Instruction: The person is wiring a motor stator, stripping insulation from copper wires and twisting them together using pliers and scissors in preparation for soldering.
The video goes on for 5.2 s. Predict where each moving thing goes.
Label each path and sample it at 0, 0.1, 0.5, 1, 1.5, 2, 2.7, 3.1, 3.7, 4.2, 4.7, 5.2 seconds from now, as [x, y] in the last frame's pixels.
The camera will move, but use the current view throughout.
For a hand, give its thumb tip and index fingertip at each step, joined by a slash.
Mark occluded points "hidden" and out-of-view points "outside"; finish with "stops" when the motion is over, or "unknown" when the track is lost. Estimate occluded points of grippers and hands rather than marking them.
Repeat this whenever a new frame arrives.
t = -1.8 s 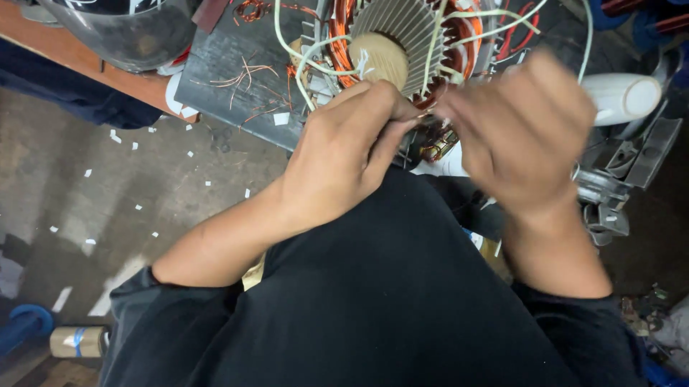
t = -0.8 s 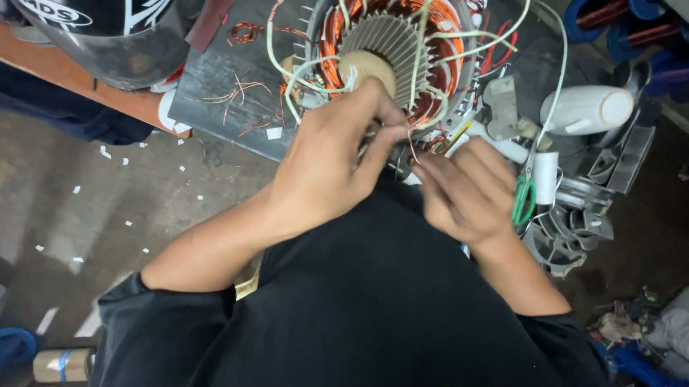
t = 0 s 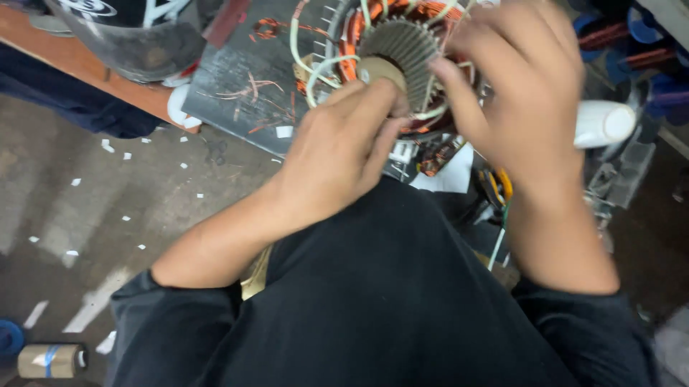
thin bare copper wire strand: hidden hidden hidden hidden [418, 48] [414, 131] [422, 129] [428, 134] [477, 74] [487, 91] [495, 85] [480, 83]
cream-sleeved stator lead with copper tip: [433, 113] [445, 111] [463, 119] [412, 109] [445, 105] [445, 113] [449, 105] [456, 111] [440, 102] [451, 109] [452, 109] [441, 105]
left hand: [401, 118]/[390, 125] [405, 120]/[396, 124] [419, 128]/[412, 135] [386, 106]/[387, 115] [400, 110]/[388, 113] [403, 125]/[401, 117] [406, 128]/[408, 127] [408, 129]/[409, 126] [394, 125]/[398, 133] [406, 130]/[418, 129] [411, 131]/[415, 139] [405, 128]/[408, 131]
right hand: [438, 73]/[449, 76] [441, 123]/[446, 124] [443, 143]/[458, 136] [401, 91]/[412, 95] [457, 142]/[460, 125] [416, 140]/[416, 138] [414, 135]/[411, 103] [436, 138]/[435, 133] [422, 129]/[430, 132] [439, 134]/[453, 154] [430, 136]/[447, 152] [432, 147]/[439, 158]

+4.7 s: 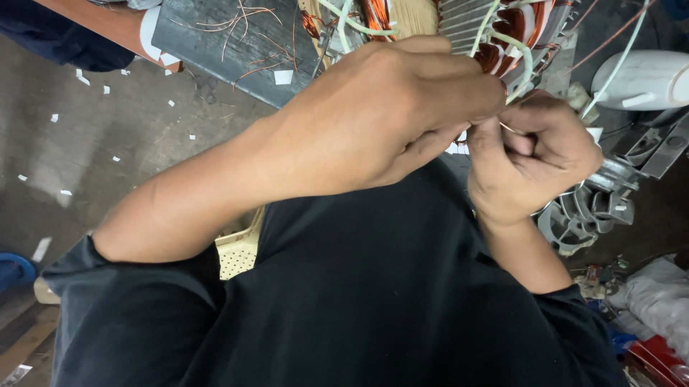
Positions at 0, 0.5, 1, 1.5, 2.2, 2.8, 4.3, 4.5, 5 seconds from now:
thin bare copper wire strand: [605, 45] [580, 38] [596, 34] [522, 18] outside [487, 24] hidden [486, 70] [483, 124]
cream-sleeved stator lead with copper tip: [526, 75] [523, 76] [532, 86] [510, 36] [489, 72] [535, 77] [552, 74] [563, 67] [553, 81]
left hand: [472, 113]/[475, 124] [460, 105]/[464, 109] [462, 114]/[477, 116] [466, 112]/[458, 111] [443, 76]/[438, 75] [463, 90]/[458, 98] [469, 89]/[472, 69] [467, 81]/[480, 67] [468, 81]/[466, 83]
right hand: [480, 106]/[497, 127] [481, 121]/[484, 133] [493, 163]/[505, 185] [479, 89]/[499, 57] [459, 25]/[471, 40] [455, 126]/[468, 101] [443, 157]/[475, 107] [435, 118]/[470, 57] [492, 167]/[479, 157]

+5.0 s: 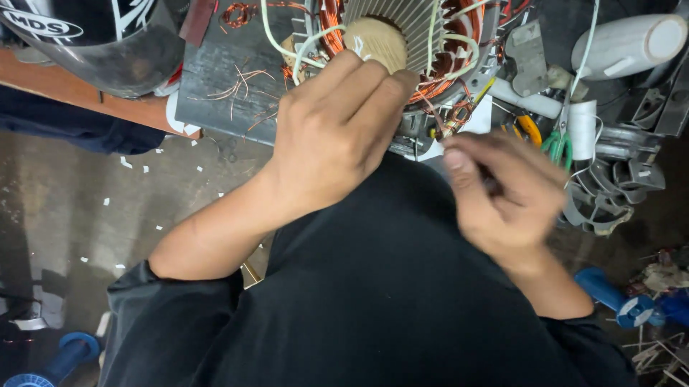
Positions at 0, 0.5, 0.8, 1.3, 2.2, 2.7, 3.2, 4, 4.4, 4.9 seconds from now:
thin bare copper wire strand: [434, 114] [409, 63] [411, 81] [416, 113] [419, 119] [421, 122] [404, 79] [441, 96] [419, 87] [414, 107]
cream-sleeved stator lead with copper tip: [467, 66] [439, 82] [447, 82] [465, 63] [438, 83] [459, 74] [461, 71] [463, 66] [432, 86] [461, 63]
left hand: [401, 82]/[404, 85] [394, 90]/[391, 102] [404, 92]/[408, 82] [406, 91]/[414, 88] [396, 96]/[400, 86] [402, 101]/[410, 102] [392, 88]/[391, 91] [408, 101]/[412, 98] [404, 93]/[404, 79] [400, 91]/[418, 99]
right hand: [457, 149]/[448, 144] [411, 24]/[412, 20] [417, 39]/[407, 29] [406, 149]/[417, 136] [402, 41]/[399, 47] [436, 144]/[436, 144] [407, 62]/[418, 66] [473, 83]/[496, 83] [420, 46]/[433, 53] [415, 127]/[433, 118]

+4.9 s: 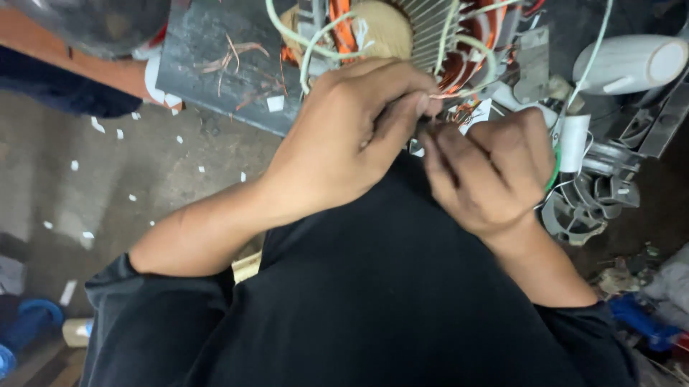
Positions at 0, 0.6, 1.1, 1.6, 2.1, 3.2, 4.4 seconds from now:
thin bare copper wire strand: [428, 113] [430, 109] [432, 106] [439, 76] [433, 104] hidden [446, 110]
cream-sleeved stator lead with copper tip: [489, 75] [450, 93] [489, 70] [462, 90] [479, 63] [455, 91] [492, 87]
left hand: [419, 96]/[436, 106] [418, 92]/[425, 77] [417, 91]/[428, 101] [425, 102]/[427, 97] [413, 85]/[419, 86] [425, 90]/[426, 76] [431, 107]/[442, 101]
right hand: [425, 132]/[444, 125] [442, 44]/[458, 56] [420, 124]/[445, 112] [439, 29]/[475, 34] [437, 114]/[465, 111] [433, 53]/[441, 62] [443, 112]/[497, 155]

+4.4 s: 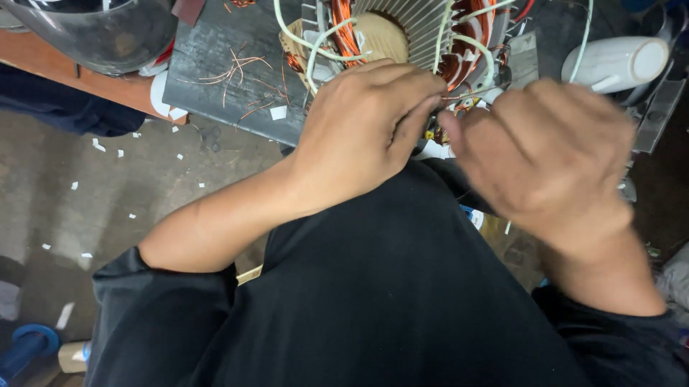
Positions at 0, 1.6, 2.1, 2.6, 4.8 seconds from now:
green-handled scissors: hidden [580, 185] [518, 106] [583, 116] [523, 87]
yellow-handled pliers: [524, 147] [524, 147] [524, 147] [524, 147] [554, 181]
cream-sleeved stator lead with copper tip: [489, 75] hidden hidden [530, 63] [475, 76]
right hand: [443, 105]/[496, 143] [544, 186]/[595, 174] [495, 115]/[581, 88] [548, 130]/[597, 91] [626, 273]/[668, 166]

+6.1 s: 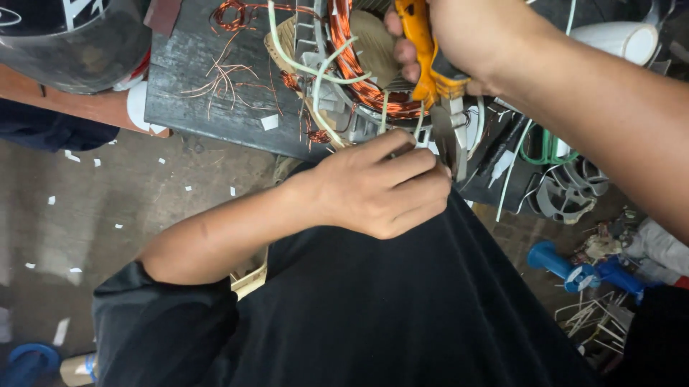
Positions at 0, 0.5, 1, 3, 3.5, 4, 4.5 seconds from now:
yellow-handled pliers: [437, 84] [594, 165] [566, 191] [484, 63] [559, 121] [610, 160] [500, 139]
cream-sleeved stator lead with copper tip: [480, 120] [478, 100] [476, 87] hidden [471, 105] [480, 98] [524, 67]
left hand: [450, 178]/[424, 187] [442, 162]/[433, 159] [426, 142]/[430, 144] [421, 163]/[401, 173] [421, 145]/[396, 174] [431, 132]/[435, 137] [455, 94]/[457, 95]
right hand: outside/[396, 32] [629, 204]/[616, 188] [584, 194]/[622, 182] outside unknown

